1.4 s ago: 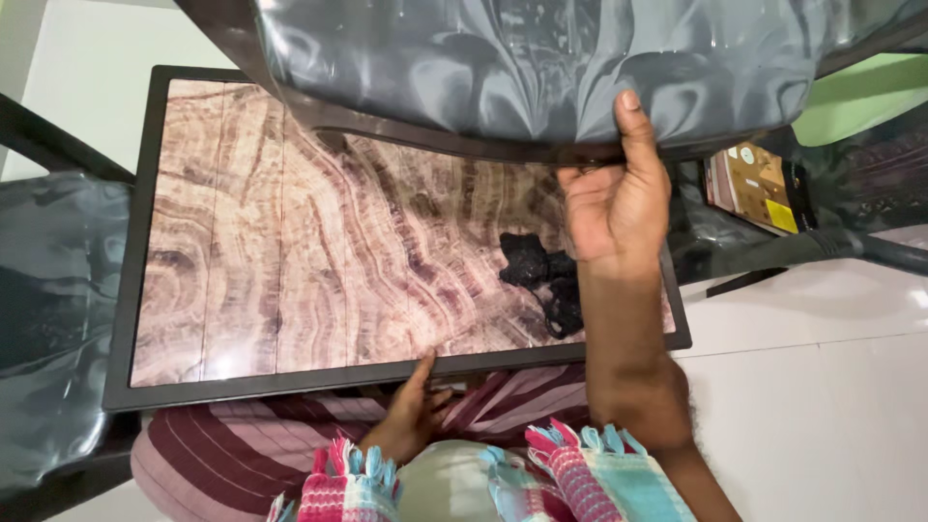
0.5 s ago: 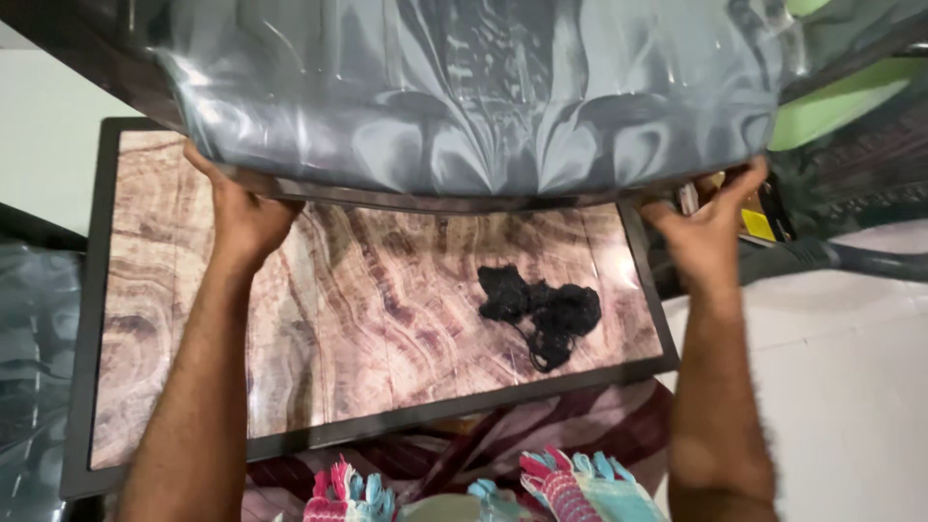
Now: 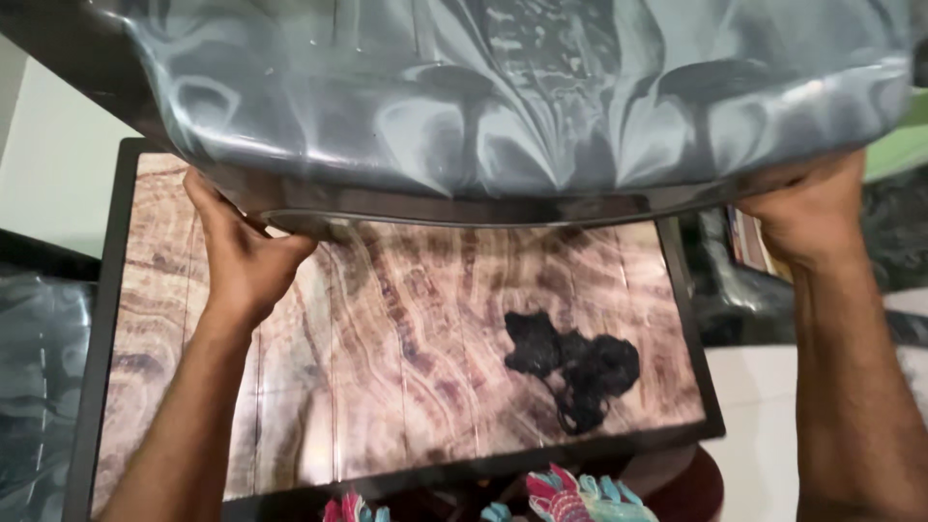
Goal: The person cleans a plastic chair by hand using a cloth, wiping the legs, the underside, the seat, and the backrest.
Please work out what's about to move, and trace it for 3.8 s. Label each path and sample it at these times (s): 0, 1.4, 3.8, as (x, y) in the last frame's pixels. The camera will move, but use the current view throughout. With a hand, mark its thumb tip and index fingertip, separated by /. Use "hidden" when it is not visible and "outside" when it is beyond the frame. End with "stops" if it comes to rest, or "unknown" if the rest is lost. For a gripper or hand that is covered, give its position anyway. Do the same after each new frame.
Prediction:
dark grey plastic armchair: (508, 80) (415, 56) (396, 103)
left hand: (319, 224)/(216, 148) (354, 83)/(370, 105) unknown
right hand: (718, 186)/(756, 115) (540, 114)/(593, 50) (536, 94)/(557, 68)

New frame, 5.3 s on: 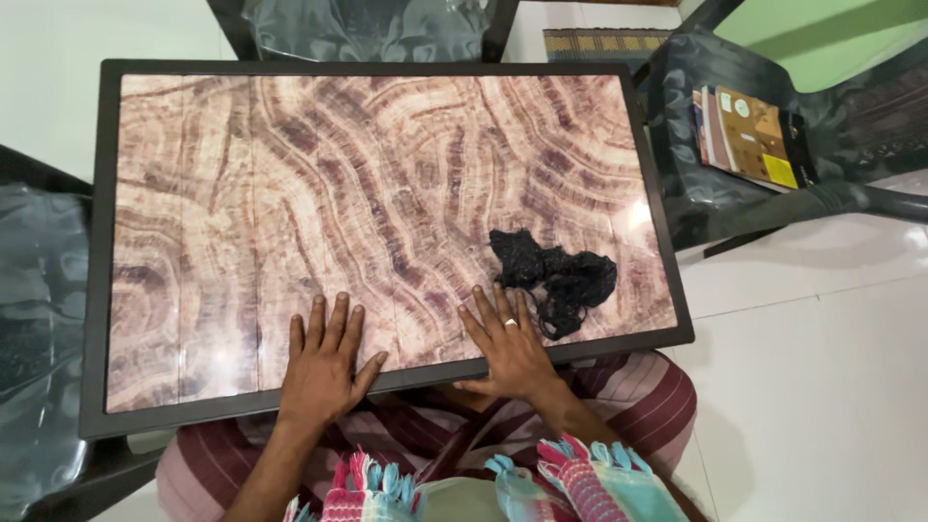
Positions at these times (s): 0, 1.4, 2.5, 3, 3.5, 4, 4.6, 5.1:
dark grey plastic armchair: (740, 138) (740, 138) (743, 193) (769, 258) (801, 346) stops
stack of books with yellow A4 paper pack: (751, 138) (751, 138) (751, 138) (751, 138) (751, 138) (772, 337) (796, 354) (818, 315)
left hand: (381, 355)/(356, 304) (378, 355)/(357, 309) (584, 310)/(568, 266) (580, 309)/(572, 277) (717, 361)/(744, 340) (732, 336)/(732, 302) (739, 329)/(713, 307) (730, 293)/(716, 293)
right hand: (455, 386)/(463, 305) (458, 389)/(463, 311) (822, 205)/(828, 204) (865, 346)/(876, 346) outside (806, 376)/(802, 379) (821, 391)/(823, 383) outside

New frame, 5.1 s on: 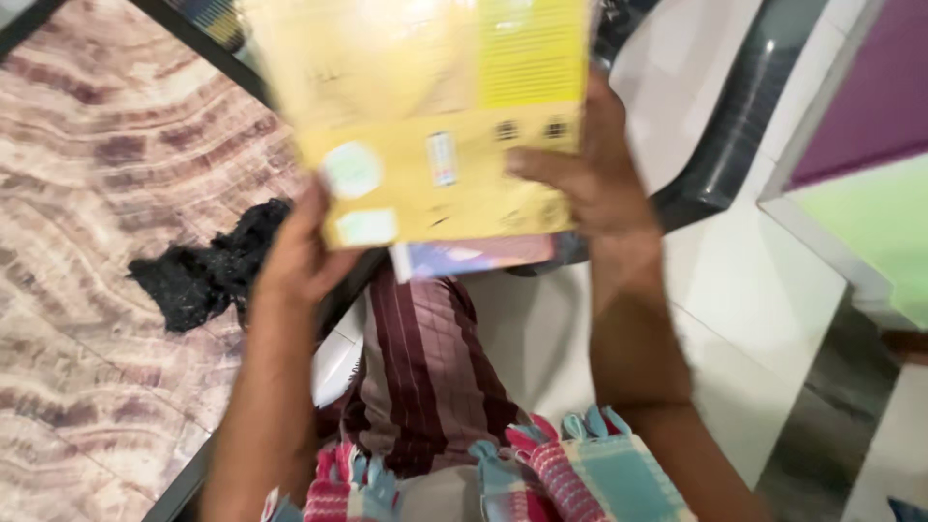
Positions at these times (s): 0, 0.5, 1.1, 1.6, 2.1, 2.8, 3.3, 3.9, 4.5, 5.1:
dark grey plastic armchair: (494, 133) (494, 133) (494, 133) (494, 133) (495, 137) (487, 129) (499, 107) (524, 143) (538, 138) (525, 139)
black cloth: (215, 273) (215, 273) (287, 231) (654, 162) (691, 138) (691, 132) (711, 124) (747, 158) (775, 133) (531, 230)
stack of books with yellow A4 paper pack: (435, 116) (61, 307) (88, 304) stops
left hand: (317, 183)/(354, 169) (37, 387)/(50, 383) (263, 419)/(173, 385) (268, 425)/(179, 386) (264, 410)/(200, 357) (254, 407)/(150, 356) (387, 346)/(350, 308) (275, 384)/(308, 364) (310, 347)/(340, 337) (483, 223)/(480, 223)
right hand: (505, 162)/(520, 69) (138, 310)/(129, 271) (281, 259)/(275, 238) (623, 158)/(638, 169) (708, 152)/(720, 146) (703, 136)/(722, 131) (715, 125)/(734, 122) (767, 157)/(794, 157) (796, 148)/(823, 153) (571, 235)/(572, 208)

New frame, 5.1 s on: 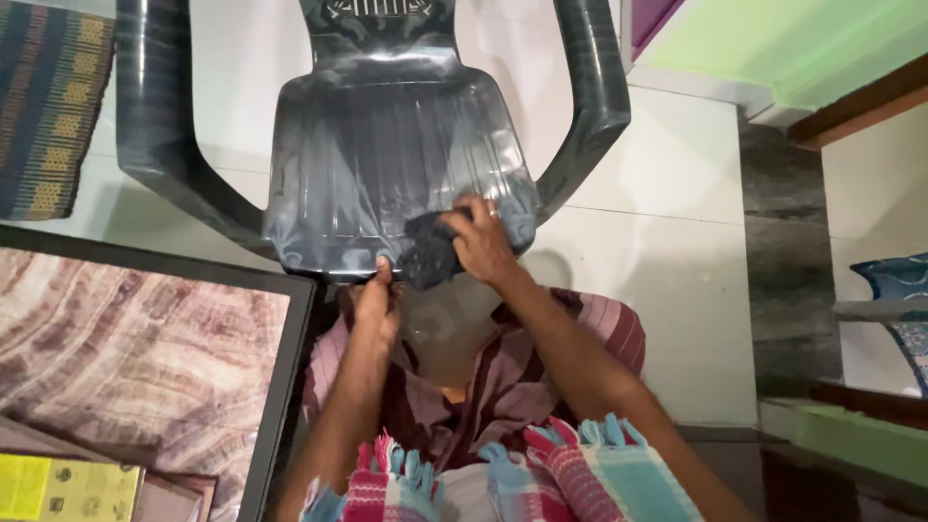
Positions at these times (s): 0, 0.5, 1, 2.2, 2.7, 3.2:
dark grey plastic armchair: (399, 160) (481, 138) (514, 105) (543, 102) (519, 99) (507, 95)
black cloth: (431, 246) (542, 213) (538, 161) (418, 145) (432, 205) (445, 231)
left hand: (389, 260)/(389, 259) (499, 228)/(502, 230) (472, 220)/(463, 202) (375, 159)/(410, 156) (397, 156)/(416, 152) (398, 151)/(416, 157)
right hand: (464, 236)/(451, 214) (566, 207)/(565, 184) (553, 126)/(567, 131) (411, 145)/(417, 127) (434, 242)/(420, 226) (450, 261)/(444, 249)

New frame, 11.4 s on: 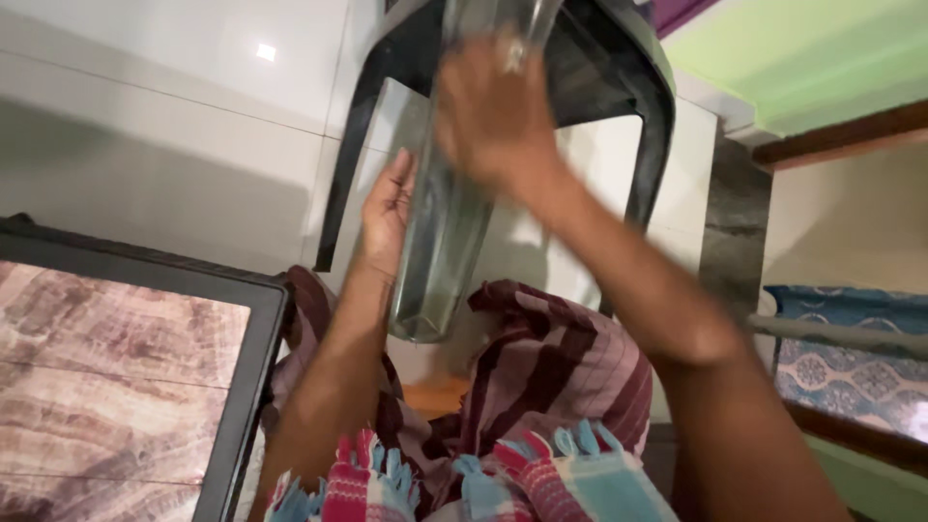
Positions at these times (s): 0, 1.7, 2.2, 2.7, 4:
left hand: (392, 164)/(426, 155) (378, 148)/(441, 145) (405, 166)/(439, 164) (402, 156)/(441, 158) (392, 146)/(428, 148)
right hand: (446, 120)/(458, 80) (435, 165)/(447, 149) (438, 283)/(439, 260) (450, 83)/(476, 55) (465, 23)/(492, 2)

